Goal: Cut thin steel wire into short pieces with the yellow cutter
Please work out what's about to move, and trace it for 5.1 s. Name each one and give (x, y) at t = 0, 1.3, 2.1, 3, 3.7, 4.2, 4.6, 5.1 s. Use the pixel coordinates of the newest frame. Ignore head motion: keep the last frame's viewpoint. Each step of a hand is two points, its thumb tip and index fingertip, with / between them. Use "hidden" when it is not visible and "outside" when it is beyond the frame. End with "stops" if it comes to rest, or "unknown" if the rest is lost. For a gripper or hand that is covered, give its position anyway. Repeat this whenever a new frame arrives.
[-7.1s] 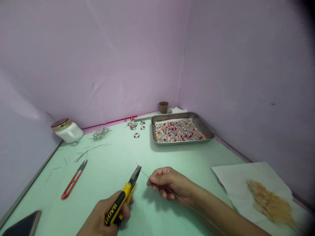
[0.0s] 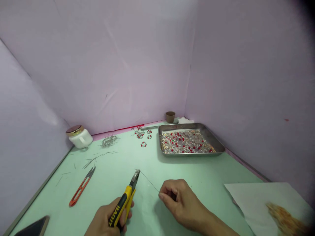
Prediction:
yellow and black cutter pliers: (127, 195) (101, 171) stops
thin steel wire: (160, 194) (162, 184) (153, 203) (154, 195) (155, 189) stops
left hand: (110, 234)/(117, 222) (132, 173)/(133, 175) (143, 181)/(146, 183) (151, 182)/(153, 181) (154, 181)/(155, 180) stops
right hand: (162, 195)/(164, 203) (159, 180)/(158, 190) (157, 190)/(156, 193) (158, 183)/(160, 190) (158, 183)/(160, 190) (156, 182)/(159, 190) stops

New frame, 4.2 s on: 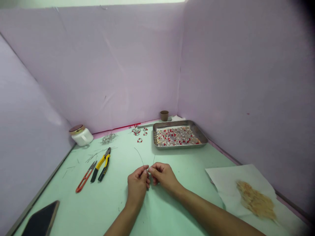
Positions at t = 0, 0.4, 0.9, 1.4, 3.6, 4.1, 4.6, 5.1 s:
thin steel wire: (148, 174) (148, 175) (148, 174) (148, 176) (141, 174) (142, 172) (143, 171) (144, 169)
left hand: (147, 167)/(149, 168) (147, 167)/(149, 168) (147, 167)/(149, 168) (148, 168)/(150, 169) (144, 178)/(145, 181) (140, 187)/(137, 193) (139, 186)/(134, 190) (142, 181)/(138, 190)
right hand: (148, 168)/(151, 174) (149, 169)/(151, 175) (147, 169)/(150, 175) (148, 170)/(150, 176) (137, 157)/(136, 165) (140, 156)/(139, 161) (143, 153)/(141, 157) (143, 152)/(143, 156)

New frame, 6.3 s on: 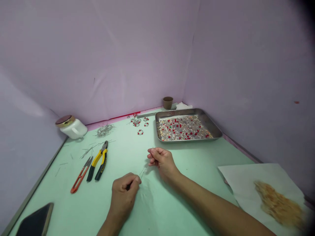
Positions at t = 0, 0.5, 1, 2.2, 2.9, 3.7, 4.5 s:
yellow and black cutter pliers: (99, 160) (99, 160) (99, 160) (132, 189) (133, 189) (126, 179) (127, 183)
thin steel wire: (144, 168) (133, 161) (149, 160) (150, 163) (148, 166) (149, 165) (150, 164)
left hand: (138, 178)/(137, 190) (127, 175)/(126, 190) (115, 166)/(115, 165) (121, 221)/(143, 190) (124, 220)/(138, 205) (122, 203)/(124, 197) (122, 209)/(137, 181)
right hand: (150, 149)/(149, 152) (144, 162)/(137, 164) (149, 170)/(149, 176) (156, 174)/(158, 177) (154, 177)/(155, 179) (152, 171)/(152, 177) (154, 170)/(154, 176)

